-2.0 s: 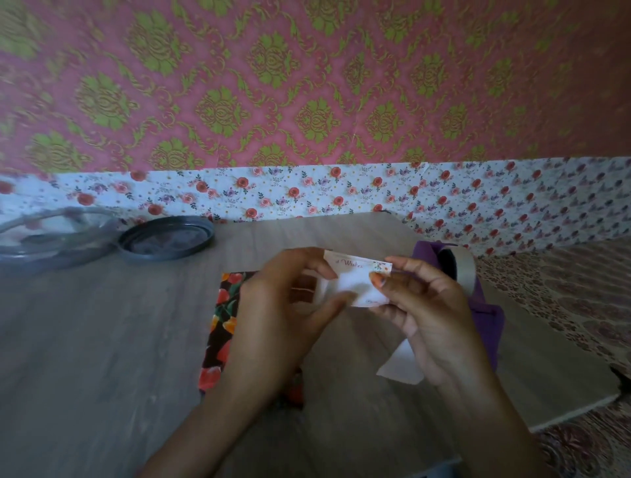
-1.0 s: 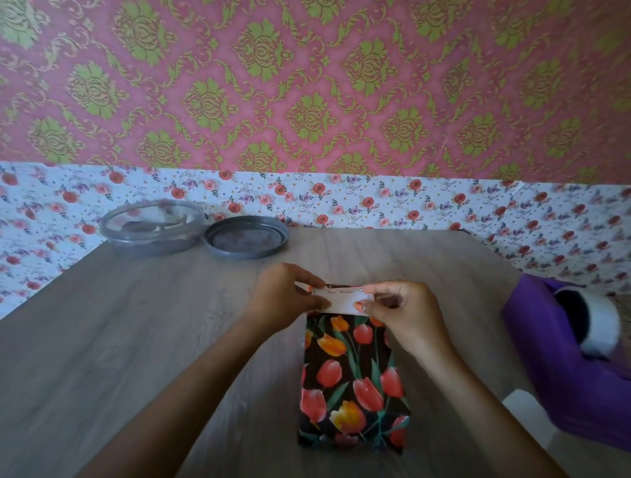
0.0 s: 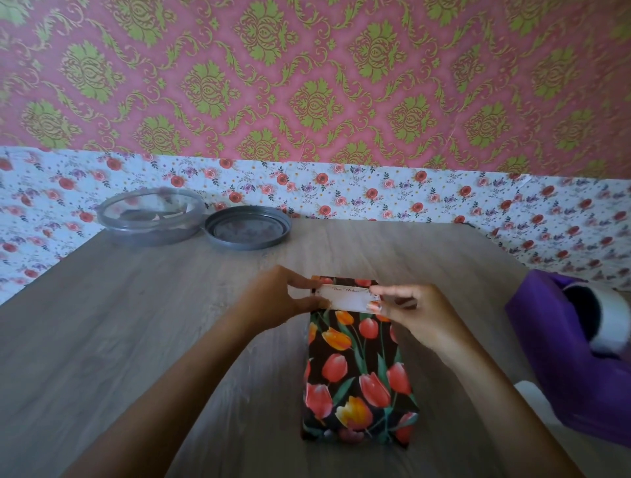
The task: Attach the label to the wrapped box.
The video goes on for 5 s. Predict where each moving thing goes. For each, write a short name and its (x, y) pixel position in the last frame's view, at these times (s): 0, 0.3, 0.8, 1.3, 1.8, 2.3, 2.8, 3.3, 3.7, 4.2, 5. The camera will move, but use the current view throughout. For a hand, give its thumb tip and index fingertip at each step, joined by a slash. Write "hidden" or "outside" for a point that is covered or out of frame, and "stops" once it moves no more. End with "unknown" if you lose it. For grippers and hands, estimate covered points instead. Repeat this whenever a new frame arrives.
round dark grey lid: (247, 227) (247, 227) (247, 227) (247, 227) (215, 183) (158, 201) (159, 205) (157, 205) (155, 203) (160, 203) (160, 203)
purple tape dispenser: (572, 355) (572, 355) (572, 355) (572, 355) hidden hidden hidden hidden hidden hidden (562, 345)
left hand: (328, 299)/(321, 276) (324, 302)/(326, 280) (322, 306)/(328, 281) (256, 261)/(255, 255) (171, 167)/(156, 152) (112, 198)/(105, 207) (111, 202)/(96, 207) (107, 202)/(94, 203) (108, 201)/(99, 202) (133, 175)/(76, 185) (539, 381)/(524, 295)
right hand: (371, 304)/(367, 283) (346, 293)/(341, 260) (362, 315)/(365, 275) (299, 238)/(302, 219) (236, 184)/(249, 181) (186, 188)/(196, 195) (184, 195)/(196, 205) (171, 200)/(191, 211) (166, 193)/(184, 210) (244, 192)/(253, 179) (563, 331)/(625, 295)

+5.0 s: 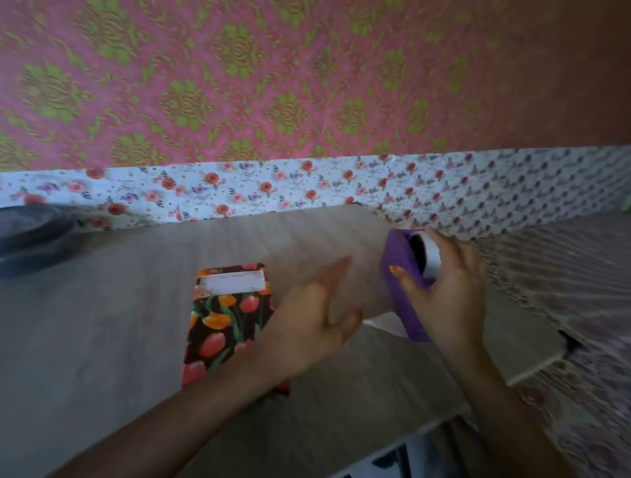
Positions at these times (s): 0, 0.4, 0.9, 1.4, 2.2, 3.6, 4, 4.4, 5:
white gift label: (232, 283) (232, 283) (232, 283) (232, 283) (232, 283) (204, 201) stops
tulip-patterned wrapped box: (227, 325) (227, 325) (227, 325) (227, 325) (227, 325) (210, 227) stops
purple tape dispenser: (409, 281) (414, 281) (457, 289) (458, 286) (459, 287) (459, 287) (459, 287) (459, 287) hidden
white label backing paper: (386, 323) (396, 329) (399, 331) (422, 331) (292, 288) (235, 182) (207, 170) (171, 183) (29, 175)
left hand: (364, 306)/(356, 245) (412, 344)/(411, 331) (393, 340)/(416, 324) (410, 356)/(422, 320) (207, 319)/(180, 301) (188, 215)/(193, 207) (174, 186)/(157, 188) (155, 191)/(147, 172) outside
right hand: (393, 268)/(427, 232) (417, 292)/(482, 254) (482, 304)/(529, 264) (485, 287)/(515, 257) (298, 305)/(293, 292) (206, 209)/(230, 202) (221, 183)/(223, 179) (194, 197)/(194, 177) (79, 187)/(75, 167)

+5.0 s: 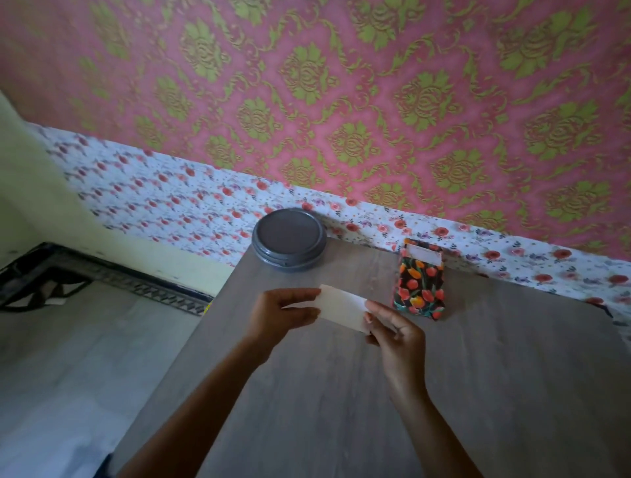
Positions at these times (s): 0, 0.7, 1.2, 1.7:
white label backing paper: (343, 309) (164, 276) (193, 294) (222, 315)
left hand: (316, 315)/(320, 294) (102, 281)/(100, 270) (147, 268)/(149, 261) (189, 288)/(195, 284)
right hand: (365, 316)/(367, 301) (163, 297)/(170, 286) (177, 310)/(198, 303) (213, 324)/(226, 321)

